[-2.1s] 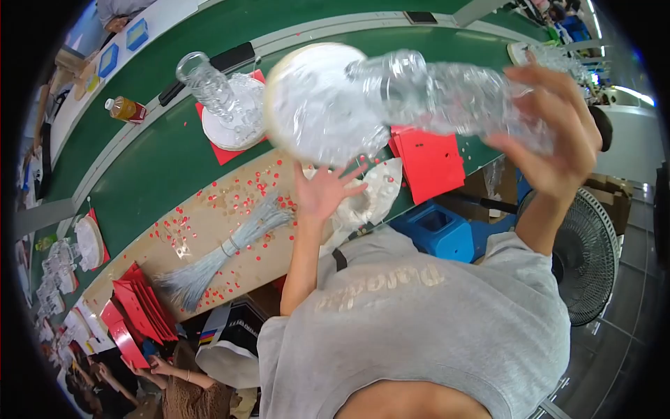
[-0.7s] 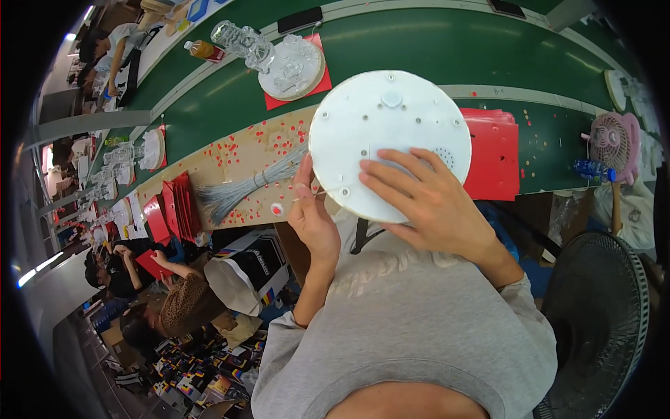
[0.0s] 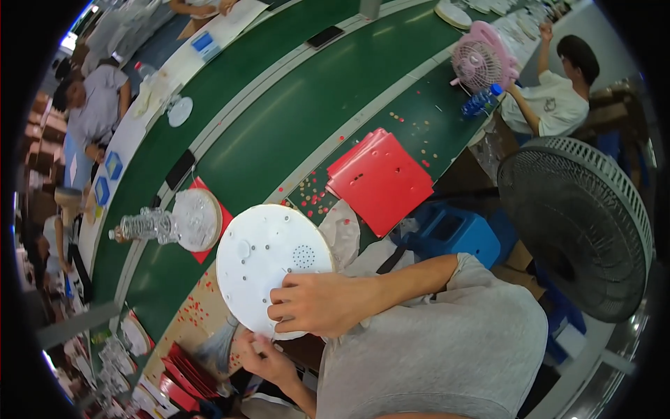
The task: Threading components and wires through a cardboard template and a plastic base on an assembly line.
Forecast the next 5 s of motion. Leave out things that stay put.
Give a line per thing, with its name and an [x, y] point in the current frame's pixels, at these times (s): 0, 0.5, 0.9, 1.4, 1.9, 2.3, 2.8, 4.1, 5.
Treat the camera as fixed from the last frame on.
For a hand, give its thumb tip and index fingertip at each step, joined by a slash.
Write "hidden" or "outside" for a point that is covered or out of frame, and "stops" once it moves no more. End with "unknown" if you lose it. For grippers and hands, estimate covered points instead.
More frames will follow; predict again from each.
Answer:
clear plastic figurine with round white base: [275, 270] [273, 264] [277, 261] [280, 260] [281, 258] [282, 259] [284, 259] [286, 255] hidden
red and tan punched cardboard sheet: [383, 183] [383, 183] [383, 183] [383, 183] [383, 183] [382, 175] [383, 173] [436, 94] [285, 269]
left hand: [251, 338]/[251, 338] [257, 322]/[271, 324] [260, 321]/[281, 336] [263, 323]/[285, 334] [264, 321]/[285, 332] [268, 322]/[287, 332] [270, 321]/[290, 334] [271, 318]/[288, 329] [267, 354]/[285, 313]
right hand: [312, 329]/[288, 327] [335, 210]/[351, 176] [357, 218]/[365, 186] [362, 216]/[361, 194] [367, 213]/[374, 187] [367, 214]/[372, 188] [362, 208]/[365, 176] [474, 123]/[472, 105] [346, 296]/[325, 280]

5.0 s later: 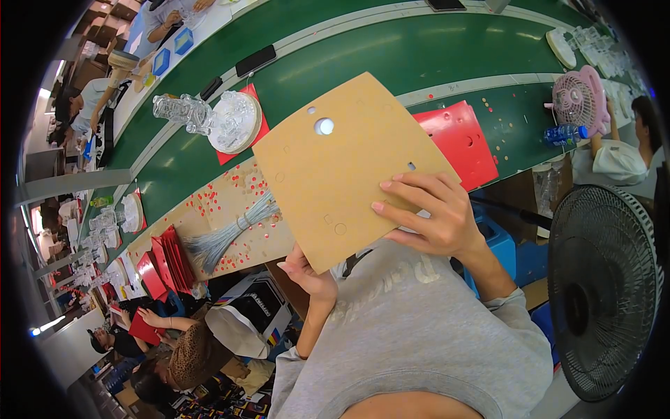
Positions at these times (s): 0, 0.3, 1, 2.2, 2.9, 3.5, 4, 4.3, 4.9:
red and tan punched cardboard sheet: [351, 171] [355, 170] [354, 168] [348, 167] [353, 184] stops
left hand: [274, 261]/[312, 227] [299, 273]/[318, 229] [306, 249]/[308, 226] [304, 242]/[288, 213] [330, 232]/[325, 185] [315, 201]/[290, 159] [299, 180]/[279, 156] [254, 161]/[238, 152] [343, 254]/[307, 185]
right hand: [390, 233]/[383, 204] [384, 240]/[384, 217] [384, 248]/[385, 232] [392, 245]/[404, 209] [395, 182]/[378, 138] [397, 182]/[378, 141] [390, 178]/[373, 139] [391, 176]/[374, 138] [398, 172]/[383, 133]

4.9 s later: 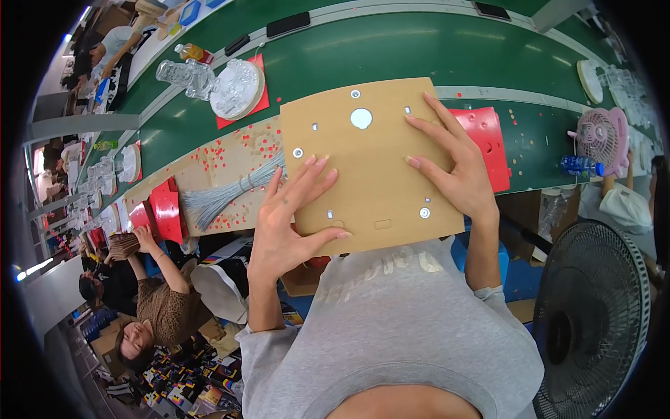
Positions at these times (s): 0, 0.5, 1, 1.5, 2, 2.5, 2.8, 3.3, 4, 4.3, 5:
red and tan punched cardboard sheet: [370, 166] [371, 174] [370, 174] [370, 175] [361, 176] [371, 165] [348, 160] [354, 165] [380, 178] [375, 175] [333, 157]
left hand: [345, 235]/[323, 157] [340, 203]/[336, 162] [392, 248]/[400, 198] [401, 245]/[406, 204] [398, 242]/[393, 195] [412, 220]/[406, 184] [404, 230]/[395, 170] [377, 228]/[394, 178] [395, 237]/[428, 202] [391, 235]/[426, 200] [341, 217]/[378, 177]
right hand: [416, 163]/[410, 121] [427, 166]/[421, 129] [449, 96]/[437, 83] [381, 62]/[371, 66] [365, 61]/[356, 65] [404, 65]/[394, 67] [533, 19]/[521, 8] [432, 138]/[412, 131] [405, 94]/[396, 92] [414, 119]/[405, 113] [409, 152]/[406, 140]

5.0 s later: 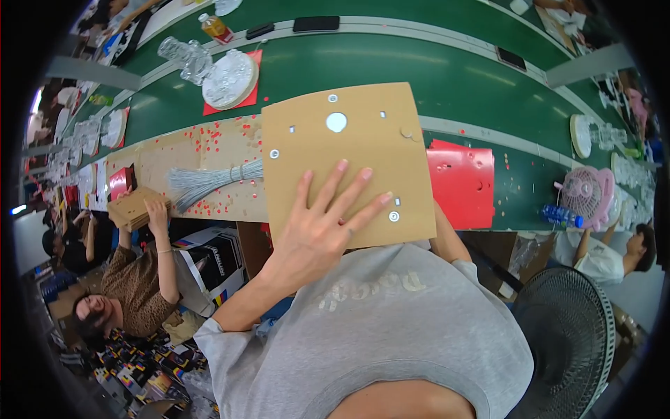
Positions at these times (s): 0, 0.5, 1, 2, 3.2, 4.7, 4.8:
red and tan punched cardboard sheet: [347, 168] [356, 160] [352, 160] [349, 160] [357, 160] stops
thin silver wire tie: hidden [539, 81] [524, 112] [479, 185] [522, 166] [509, 168] [511, 171]
left hand: [341, 227]/[387, 196] [337, 220]/[390, 190] [339, 229]/[384, 189] [357, 203]/[359, 197] [370, 244]/[396, 206] stops
right hand: [407, 176]/[405, 164] [514, 71]/[517, 66] [438, 150]/[418, 108] [397, 200]/[385, 196] [437, 212]/[421, 197] stops

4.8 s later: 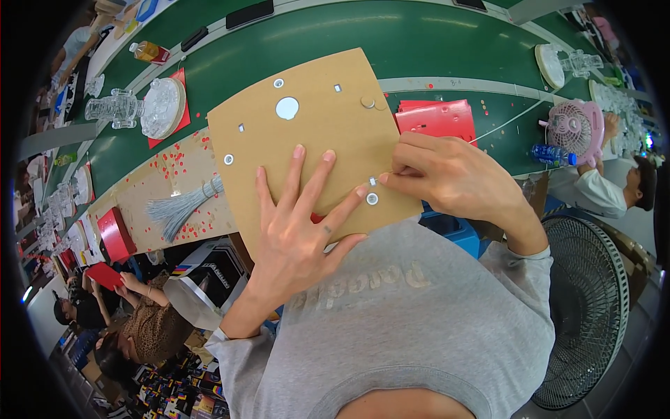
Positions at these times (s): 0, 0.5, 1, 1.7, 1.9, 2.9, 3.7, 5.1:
red and tan punched cardboard sheet: [311, 150] [312, 151] [313, 152] [309, 151] [312, 154] [314, 169] [316, 170] [323, 171]
thin silver wire tie: [492, 130] [491, 125] [490, 136] [495, 137] [489, 136] [475, 136] [433, 187] [415, 200]
right hand: [414, 188]/[391, 175] [412, 188]/[395, 176] [408, 195]/[388, 182] [405, 196]/[389, 178] [415, 190]/[401, 172] [390, 245]/[367, 185] [324, 231]/[305, 217] [335, 239]/[318, 224]

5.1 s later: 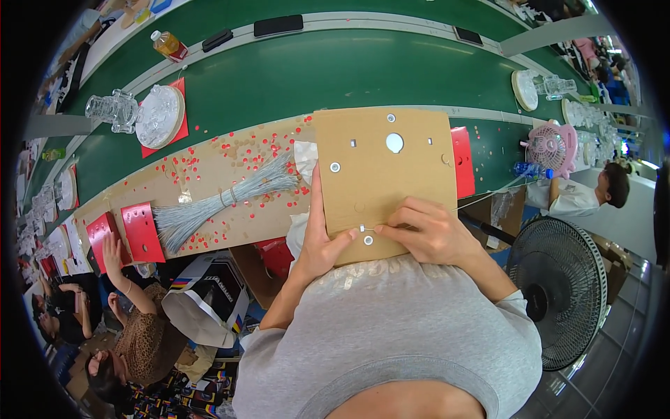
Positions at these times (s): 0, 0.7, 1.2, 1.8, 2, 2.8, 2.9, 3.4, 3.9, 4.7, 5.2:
red and tan punched cardboard sheet: [386, 183] [385, 184] [381, 186] [379, 185] [377, 185] [381, 184] [393, 185] [377, 197] [378, 193] stops
thin silver wire tie: [461, 206] [458, 209] [454, 211] [447, 214] [446, 213] [427, 214] [424, 211] [466, 212] [453, 222] [475, 173] [481, 194]
left hand: [350, 233]/[317, 163] [348, 238]/[313, 162] [348, 239]/[308, 163] [342, 236]/[340, 235] [336, 237]/[334, 237] [322, 178]/[303, 134] [365, 196]/[380, 155] [381, 212]/[404, 185] [391, 210]/[410, 168] [386, 193]/[389, 186] [385, 194]/[392, 187]
right hand: [397, 239]/[384, 227] [394, 240]/[373, 226] [385, 242]/[370, 226] [379, 240]/[370, 231] [377, 242]/[367, 234] [499, 210]/[479, 201] [504, 200]/[490, 181] [550, 151]/[551, 133] [442, 168]/[431, 160] [417, 194]/[408, 187] [408, 196]/[405, 189]

